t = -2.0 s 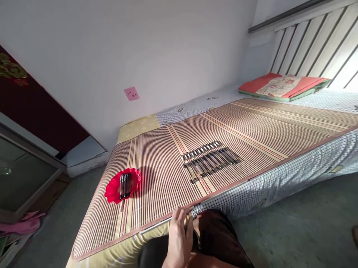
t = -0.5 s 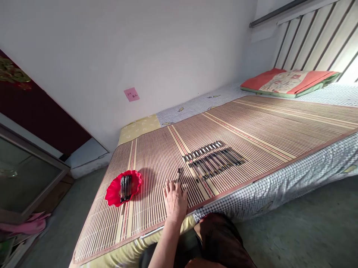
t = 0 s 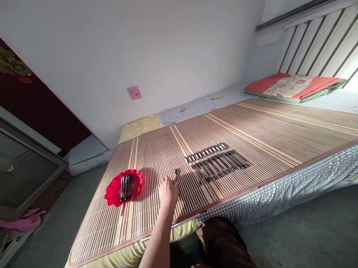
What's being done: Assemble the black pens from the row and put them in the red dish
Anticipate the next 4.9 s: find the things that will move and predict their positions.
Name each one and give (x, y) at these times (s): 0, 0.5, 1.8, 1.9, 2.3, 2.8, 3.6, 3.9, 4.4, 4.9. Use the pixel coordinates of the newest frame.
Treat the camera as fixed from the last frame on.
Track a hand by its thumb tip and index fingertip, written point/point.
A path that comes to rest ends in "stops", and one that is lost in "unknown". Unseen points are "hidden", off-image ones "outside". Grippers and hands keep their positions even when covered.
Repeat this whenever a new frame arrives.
black pen barrel: (176, 179) (166, 179) (156, 175) (156, 176) (157, 175) (147, 176) (157, 175) (157, 176) stops
thin pen refill: (178, 179) (174, 180) (174, 179) (174, 179) (171, 173) (155, 165) (165, 167) (167, 155) stops
left hand: (175, 182)/(173, 181) (169, 179)/(165, 188) (163, 176)/(162, 182) (163, 176)/(162, 183) (163, 174)/(166, 180) (159, 176)/(160, 176) (158, 174)/(164, 172) (158, 175)/(163, 174) (160, 176)/(163, 176) (161, 176)/(165, 176)

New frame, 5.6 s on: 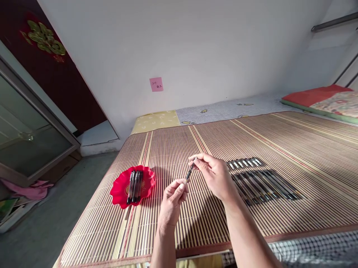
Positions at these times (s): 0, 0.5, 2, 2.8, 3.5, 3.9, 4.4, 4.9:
black pen barrel: (185, 182) (183, 186) (178, 183) (180, 183) (184, 182) stops
left hand: (185, 183)/(188, 183) (184, 182)/(187, 183) (179, 181)/(180, 180) (182, 180)/(182, 173) (186, 181)/(186, 176) stops
right hand: (194, 158)/(188, 158) (181, 167)/(178, 170) (177, 170)/(173, 174) (187, 164)/(181, 166) (189, 163)/(184, 168) (188, 165)/(185, 169) (188, 167)/(184, 169) (186, 170)/(184, 171)

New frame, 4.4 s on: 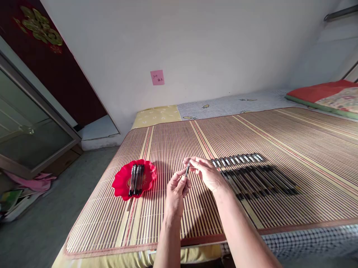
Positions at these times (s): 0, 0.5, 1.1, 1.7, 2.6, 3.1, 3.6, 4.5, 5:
black pen barrel: (186, 177) (185, 177) (187, 176) (187, 175) (180, 175) (179, 174) (180, 178) (186, 176) (185, 177)
clear and black pen cap: (214, 163) (214, 163) (214, 163) (214, 163) (214, 163) (209, 161) (194, 166) (193, 158) (187, 164)
left hand: (187, 175)/(188, 170) (187, 175)/(187, 171) (187, 175)/(188, 171) (187, 175)/(188, 171) (184, 174)/(180, 172) (181, 173)/(179, 174) (182, 174)/(181, 176) (190, 175)/(186, 177) (189, 176)/(187, 180)
right hand: (189, 161)/(185, 163) (187, 164)/(185, 165) (190, 161)/(186, 164) (189, 163)/(185, 165) (182, 159)/(178, 165) (206, 167)/(204, 167) (194, 168)/(191, 165) (193, 157)/(192, 154) (187, 165)/(186, 162)

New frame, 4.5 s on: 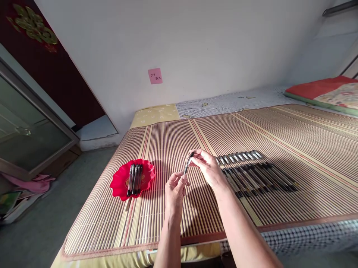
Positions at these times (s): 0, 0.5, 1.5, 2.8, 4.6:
black pen barrel: (184, 175) (183, 176) (189, 172) (136, 178) (141, 177)
clear and black pen cap: (191, 156) (185, 162) (193, 157) (136, 168) (143, 167)
left hand: (188, 174)/(185, 176) (187, 175)/(185, 179) (190, 180)/(186, 180) (134, 188)/(135, 187) (217, 192)/(220, 181)
right hand: (191, 156)/(190, 152) (185, 163)/(184, 161) (196, 154)/(190, 153) (185, 162)/(185, 164) (172, 172)/(172, 174)

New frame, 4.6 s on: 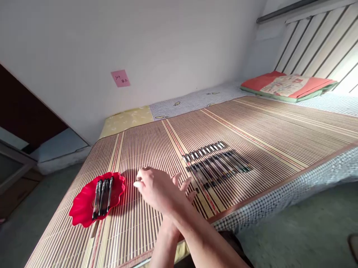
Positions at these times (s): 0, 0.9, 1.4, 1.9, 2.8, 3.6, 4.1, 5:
thin pen refill: hidden hidden hidden hidden (151, 174) (172, 151) (173, 152) (157, 158)
left hand: (189, 190)/(190, 179) (199, 191)/(199, 177) unknown
right hand: (136, 183)/(138, 185) (135, 184)/(137, 185) (113, 211)/(121, 204) (135, 187)/(135, 190) (145, 166)/(150, 168) (182, 139)/(181, 139) (183, 139)/(181, 137) (158, 153)/(155, 153)

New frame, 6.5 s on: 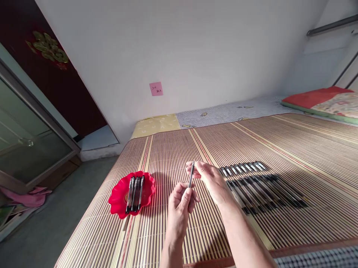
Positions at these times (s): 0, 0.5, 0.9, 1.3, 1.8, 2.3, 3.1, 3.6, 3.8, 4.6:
black pen barrel: (190, 182) (195, 186) (197, 188) (198, 188) (198, 187) (197, 187) (186, 186) (186, 184) stops
clear and black pen cap: (224, 172) (224, 172) (224, 172) (224, 172) (224, 172) (224, 172) (224, 172) (214, 172) (210, 170) (200, 171)
left hand: (191, 186)/(194, 188) (195, 188)/(199, 192) (198, 189)/(201, 193) (198, 190)/(201, 194) (199, 190)/(201, 195) (199, 190)/(201, 194) (194, 188)/(190, 184) (190, 185)/(189, 183) stops
right hand: (195, 162)/(188, 168) (197, 164)/(195, 167) (198, 163)/(196, 168) (201, 165)/(200, 168) (203, 163)/(200, 166) (202, 162)/(197, 167) (191, 163)/(188, 170) (212, 174)/(208, 174) (211, 173)/(206, 172) (202, 174)/(198, 170)

